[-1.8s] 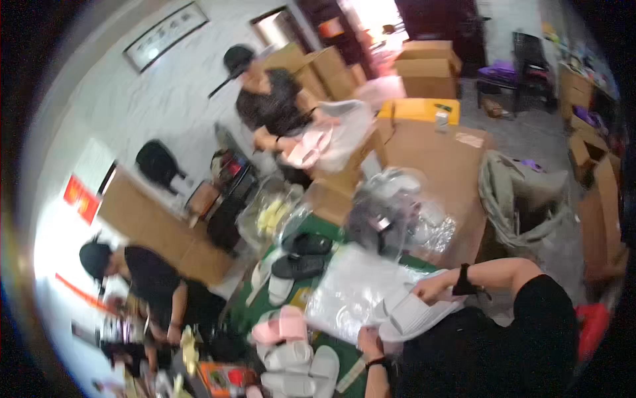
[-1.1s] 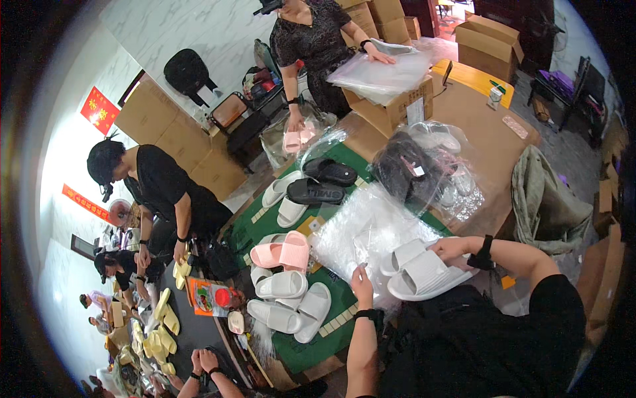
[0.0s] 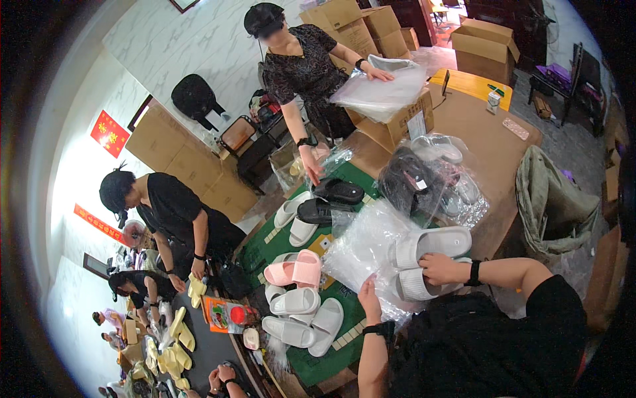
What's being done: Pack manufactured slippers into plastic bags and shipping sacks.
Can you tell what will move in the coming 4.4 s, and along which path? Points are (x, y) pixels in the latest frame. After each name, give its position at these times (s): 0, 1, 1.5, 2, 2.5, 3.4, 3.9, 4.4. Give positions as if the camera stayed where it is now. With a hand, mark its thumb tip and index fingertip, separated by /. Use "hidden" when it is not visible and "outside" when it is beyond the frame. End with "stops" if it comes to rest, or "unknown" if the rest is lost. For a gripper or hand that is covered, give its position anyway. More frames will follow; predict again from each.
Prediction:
pair of light gray slippers: (429, 262) (423, 267) (427, 263) (422, 263) (395, 247) (415, 236) (437, 122) (459, 150)
clear plastic bag: (370, 254) (370, 253) (370, 252) (383, 250) (382, 255) (415, 239) (442, 124) (456, 150)
left hand: (373, 281)/(375, 276) (375, 286)/(371, 277) (373, 281)/(368, 274) (394, 278)/(389, 265) (415, 288)/(418, 278) (380, 280)/(359, 274) (414, 298)/(407, 288) (412, 302)/(406, 291)
right hand: (428, 278)/(430, 272) (424, 278)/(426, 272) (426, 277)/(428, 271) (415, 285)/(416, 276) (381, 266)/(383, 260) (394, 229)/(388, 228) (449, 108)/(441, 105) (445, 171)/(442, 169)

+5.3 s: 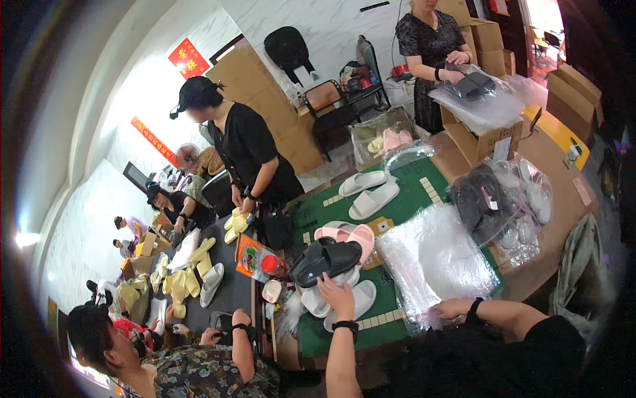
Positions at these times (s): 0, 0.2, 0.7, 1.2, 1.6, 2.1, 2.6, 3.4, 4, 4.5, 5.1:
pair of black slippers: (326, 261) (326, 261) (333, 255) (347, 260) (366, 237) (433, 249) (429, 272) (424, 277) (464, 322) (460, 313) (472, 285)
left hand: (344, 280)/(325, 274) (325, 261)/(306, 258) (324, 248)/(307, 251) (345, 246)/(343, 246) (357, 229)/(354, 224) (420, 253)/(405, 238) (439, 317)/(436, 311) (438, 331)/(434, 321) (427, 308)/(426, 306) (422, 298)/(425, 295) (444, 295)/(441, 288)
right hand: (439, 317)/(433, 311) (438, 320)/(432, 313) (439, 324)/(434, 313) (438, 325)/(436, 317) (436, 325)/(431, 315) (435, 327)/(430, 320) (442, 323)/(437, 318) (427, 285)/(428, 275) (470, 314)/(464, 316) (464, 305)/(463, 306) (466, 292)/(470, 290)

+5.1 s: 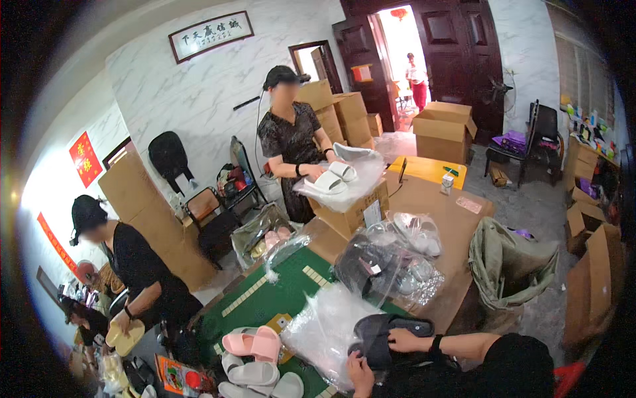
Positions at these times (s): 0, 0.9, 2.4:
pair of black slippers: (391, 337) (350, 337) (353, 274)
clear plastic bag: (338, 336) (343, 335) (361, 271)
left hand: (365, 358)/(360, 353) (361, 373)/(346, 365) (378, 361)/(376, 350)
right hand: (388, 346)/(392, 342) (342, 339)/(346, 334) (380, 254)/(378, 251)

